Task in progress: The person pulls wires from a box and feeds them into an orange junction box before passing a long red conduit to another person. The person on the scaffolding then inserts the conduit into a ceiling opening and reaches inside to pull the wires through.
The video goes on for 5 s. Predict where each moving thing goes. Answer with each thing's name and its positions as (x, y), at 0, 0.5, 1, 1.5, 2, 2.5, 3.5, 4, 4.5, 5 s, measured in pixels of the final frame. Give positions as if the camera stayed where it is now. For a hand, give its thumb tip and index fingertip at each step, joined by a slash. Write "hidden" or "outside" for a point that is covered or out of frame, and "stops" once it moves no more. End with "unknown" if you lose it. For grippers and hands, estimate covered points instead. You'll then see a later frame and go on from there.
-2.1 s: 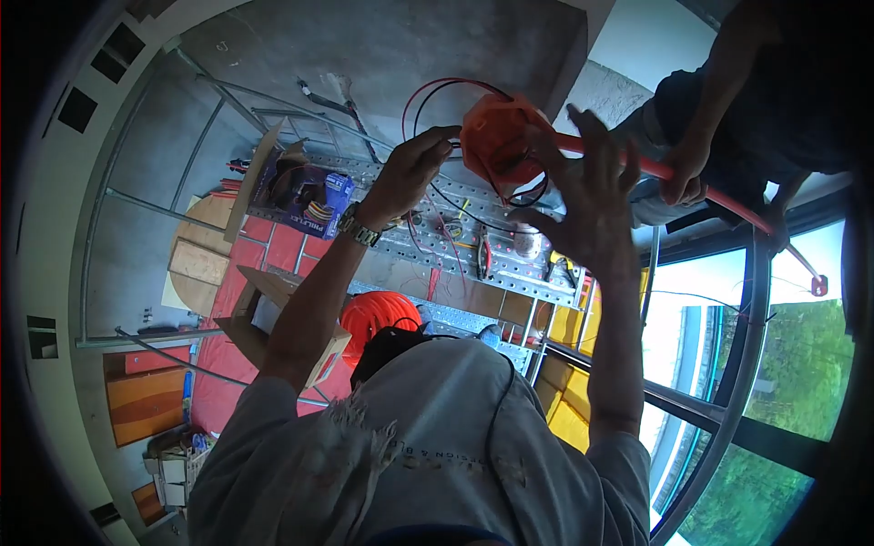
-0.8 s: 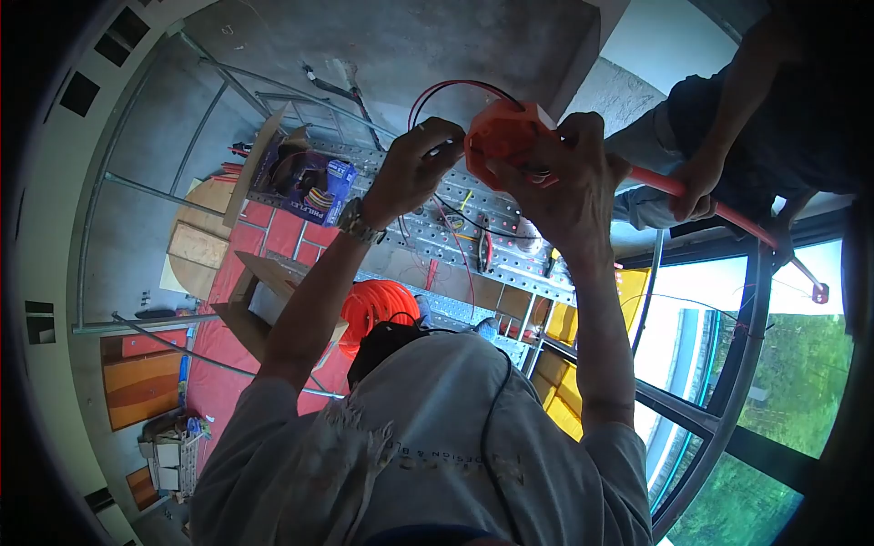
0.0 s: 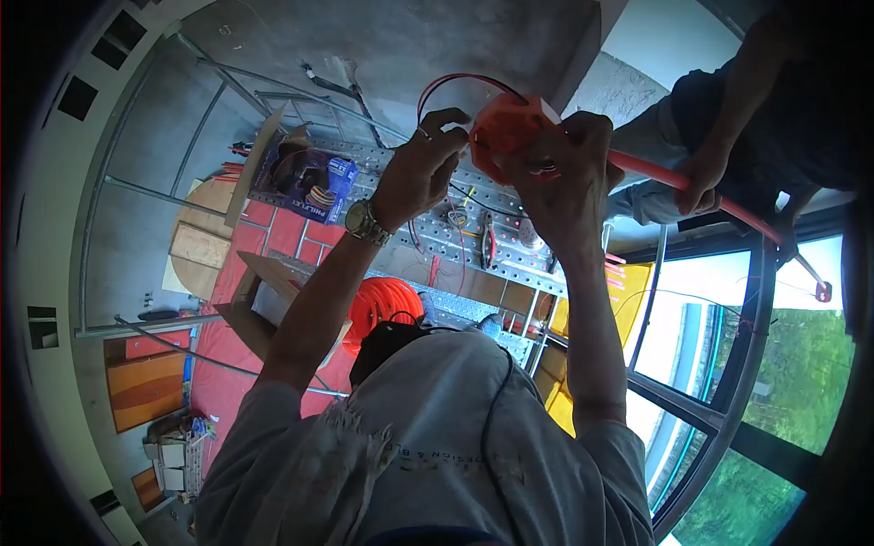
red conduit with orange junction boxes: (655, 172) (653, 173) (663, 178) (663, 175) (662, 176) (664, 177) (658, 184) (663, 174) (741, 199) (758, 211)
red and black wires: (429, 93) (429, 112) (453, 151) (460, 152) (455, 77) (459, 81) (429, 73) (469, 51) (541, 39) (561, 20)
left hand: (461, 149)/(466, 138) (448, 171)/(448, 155) (440, 169)/(438, 174) (457, 165)/(459, 144) (517, 139)/(497, 113) (521, 140)/(500, 124) (502, 140)/(496, 128) (515, 150)/(486, 93) (435, 99)/(420, 70) (682, 174)/(701, 142)
right hand: (500, 163)/(527, 154) (499, 160)/(533, 145) (527, 166)/(559, 117) (523, 151)/(555, 115) (540, 135)/(557, 117) (543, 140)/(559, 118) (533, 132)/(555, 124) (618, 179)/(647, 155) (764, 257)/(760, 247) (770, 215)/(766, 200)

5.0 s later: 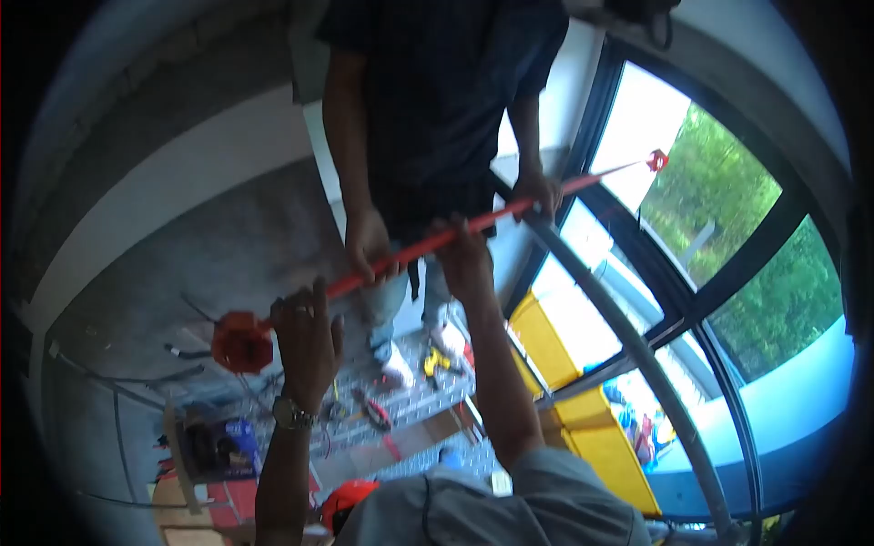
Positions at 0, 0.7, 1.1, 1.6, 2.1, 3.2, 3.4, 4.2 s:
red conduit with orange junction boxes: (444, 238) (441, 275) (443, 320) (441, 337) (458, 310) (416, 311) (436, 312) (437, 330)
red and black wires: (199, 310) (198, 381) hidden hidden hidden hidden hidden hidden
left hand: (337, 311)/(323, 281) (297, 370)/(280, 370) (345, 403)/(329, 392) (363, 412)/(353, 415) (324, 454)/(316, 455) (327, 470)/(324, 469) (335, 468)/(331, 466) (340, 469)/(336, 474)
right hand: (460, 224)/(448, 218) (540, 216)/(517, 198) (505, 270)/(478, 272) (434, 349)/(415, 341) (537, 323)/(503, 275) outside unknown

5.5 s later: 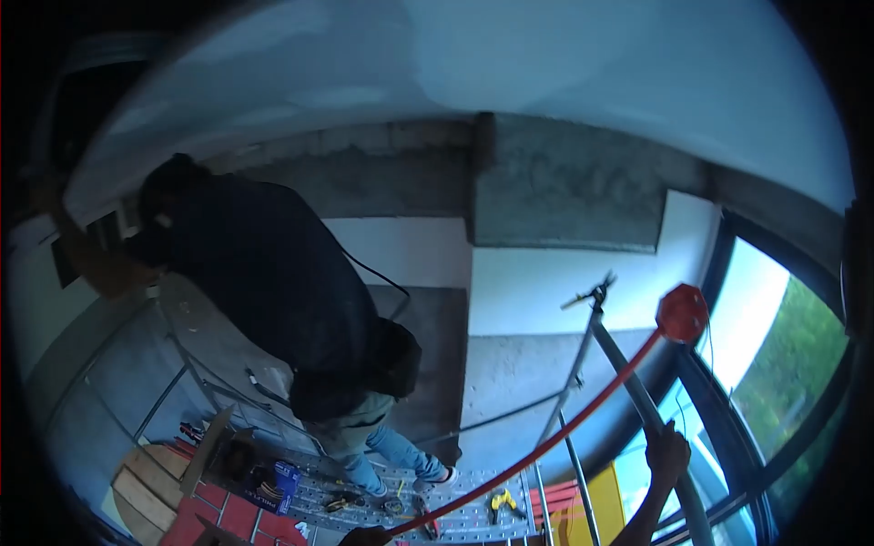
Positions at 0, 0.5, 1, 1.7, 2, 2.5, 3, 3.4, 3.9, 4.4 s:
red conduit with orange junction boxes: (539, 450) (513, 461) (511, 471) (481, 493) (466, 504) (484, 500) (487, 498) (492, 493) (510, 484) (500, 499)
left hand: (391, 544)/(384, 537) (387, 532)/(383, 529) (386, 538)/(386, 535) (381, 544)/(382, 542) (384, 544)/(378, 545) (390, 545)/(389, 543) (392, 544)/(392, 540) stops
right hand: (653, 426)/(673, 425) (652, 430)/(671, 431) (646, 436)/(672, 422) (644, 434)/(666, 424) (646, 434)/(669, 423) (637, 433)/(663, 426) (649, 431)/(670, 429) (653, 431)/(670, 433) (645, 436)/(660, 440) (646, 438)/(669, 428)

